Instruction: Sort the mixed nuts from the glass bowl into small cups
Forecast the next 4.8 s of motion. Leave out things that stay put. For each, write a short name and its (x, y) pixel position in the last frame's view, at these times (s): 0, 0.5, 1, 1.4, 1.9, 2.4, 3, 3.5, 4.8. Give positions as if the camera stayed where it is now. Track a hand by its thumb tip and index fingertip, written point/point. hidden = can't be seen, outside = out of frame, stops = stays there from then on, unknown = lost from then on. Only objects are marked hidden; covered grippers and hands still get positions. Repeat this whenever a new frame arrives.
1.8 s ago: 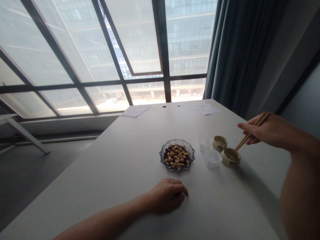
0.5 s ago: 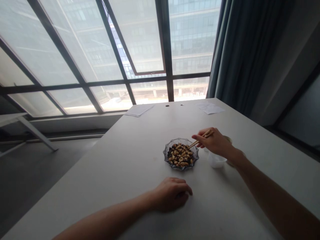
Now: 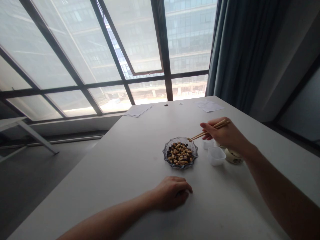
pair of wooden chopsticks: (210, 131) (252, 117) (250, 125) (236, 133) (223, 138) (205, 134) (196, 139) (198, 138) (230, 123)
pale nut: (190, 140) (213, 132) (221, 142) (220, 151) hidden hidden hidden hidden hidden
right hand: (197, 126)/(203, 134) (234, 111)/(237, 119) (233, 118)/(236, 124) (219, 128)/(226, 136) (206, 134)/(220, 142) (194, 131)/(201, 140) (187, 137)/(196, 144) (190, 134)/(198, 142) (216, 117)/(220, 126)

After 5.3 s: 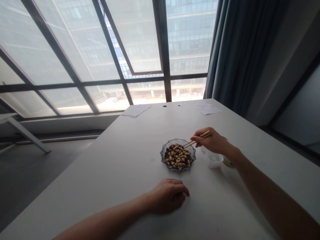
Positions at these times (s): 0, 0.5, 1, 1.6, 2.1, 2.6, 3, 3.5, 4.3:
pair of wooden chopsticks: (198, 139) (198, 139) (197, 140) (210, 133) (210, 137) (201, 141) (204, 138) (253, 134) (201, 138)
right hand: (189, 139)/(193, 143) (189, 138)/(195, 143) (188, 139)/(195, 145) (200, 132)/(209, 140) (197, 138)/(204, 146) (190, 138)/(200, 147) (194, 135)/(199, 144) (235, 127)/(240, 135) (192, 137)/(197, 144)

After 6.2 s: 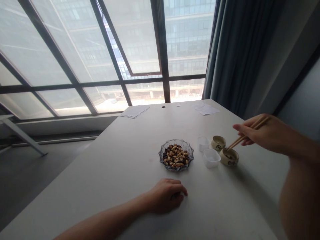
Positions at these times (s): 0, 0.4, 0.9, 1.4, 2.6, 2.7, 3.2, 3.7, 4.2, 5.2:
pair of wooden chopsticks: (247, 133) (244, 133) (236, 134) (226, 124) (212, 133) (222, 133) (227, 136) (223, 132) (197, 142) (200, 140)
small light brown nut: hidden hidden hidden hidden (190, 145) (199, 148) (211, 155) hidden hidden hidden
right hand: (231, 126)/(236, 136) (226, 130)/(234, 138) (220, 131)/(230, 138) (213, 119)/(217, 127) (200, 128)/(205, 135) (208, 128)/(212, 134) (212, 130)/(217, 136) (208, 126)/(213, 134) (186, 138)/(193, 146) (190, 133)/(196, 142)

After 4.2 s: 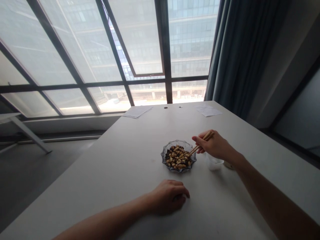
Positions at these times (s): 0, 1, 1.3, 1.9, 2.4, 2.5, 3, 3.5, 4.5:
pair of wooden chopsticks: (201, 144) (203, 141) (231, 134) (230, 135) (201, 144) (200, 144) (200, 144) (224, 130) (199, 147)
brown almond: hidden hidden (206, 147) (215, 161) stops
right hand: (190, 139)/(196, 147) (193, 135)/(199, 143) (216, 128)/(222, 135) (214, 130)/(221, 137) (190, 139)/(203, 149) (189, 140)/(202, 149) (189, 139)/(198, 149) (213, 123)/(220, 134) (187, 142)/(199, 152)

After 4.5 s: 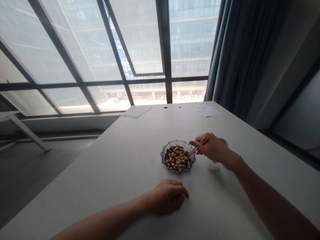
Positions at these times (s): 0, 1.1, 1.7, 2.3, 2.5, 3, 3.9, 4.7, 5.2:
pair of wooden chopsticks: (198, 147) (216, 131) (197, 147) (211, 137) (200, 144) (196, 145) (197, 147) (217, 131) (196, 146)
left hand: (181, 199)/(189, 199) (181, 199)/(189, 200) (181, 199)/(188, 200) (180, 199)/(188, 200) (182, 202)/(190, 201) (186, 219)/(198, 198) (186, 220)/(198, 199) unknown
right hand: (187, 142)/(199, 152) (207, 125)/(211, 135) (188, 145)/(201, 152) (200, 134)/(207, 144) (191, 144)/(200, 150) (186, 141)/(196, 150) (188, 139)/(199, 150) (206, 124)/(211, 136) (187, 144)/(195, 151)

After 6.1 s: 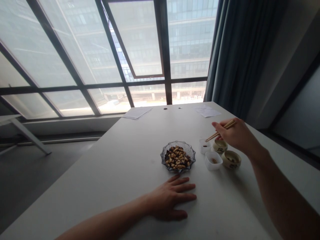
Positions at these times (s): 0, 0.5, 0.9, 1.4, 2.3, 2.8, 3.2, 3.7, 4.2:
pair of wooden chopsticks: (221, 131) (214, 135) (198, 148) (198, 146) (222, 128) (200, 144) (199, 145) (225, 131) (248, 136)
small dark raisin: hidden hidden hidden hidden hidden hidden hidden (199, 142) (232, 155)
right hand: (210, 124)/(219, 136) (204, 129)/(208, 138) (187, 145)/(197, 154) (188, 140)/(197, 152) (211, 122)/(214, 132) (189, 140)/(196, 148) (188, 141)/(195, 150) (213, 123)/(216, 132) (230, 131)/(236, 138)

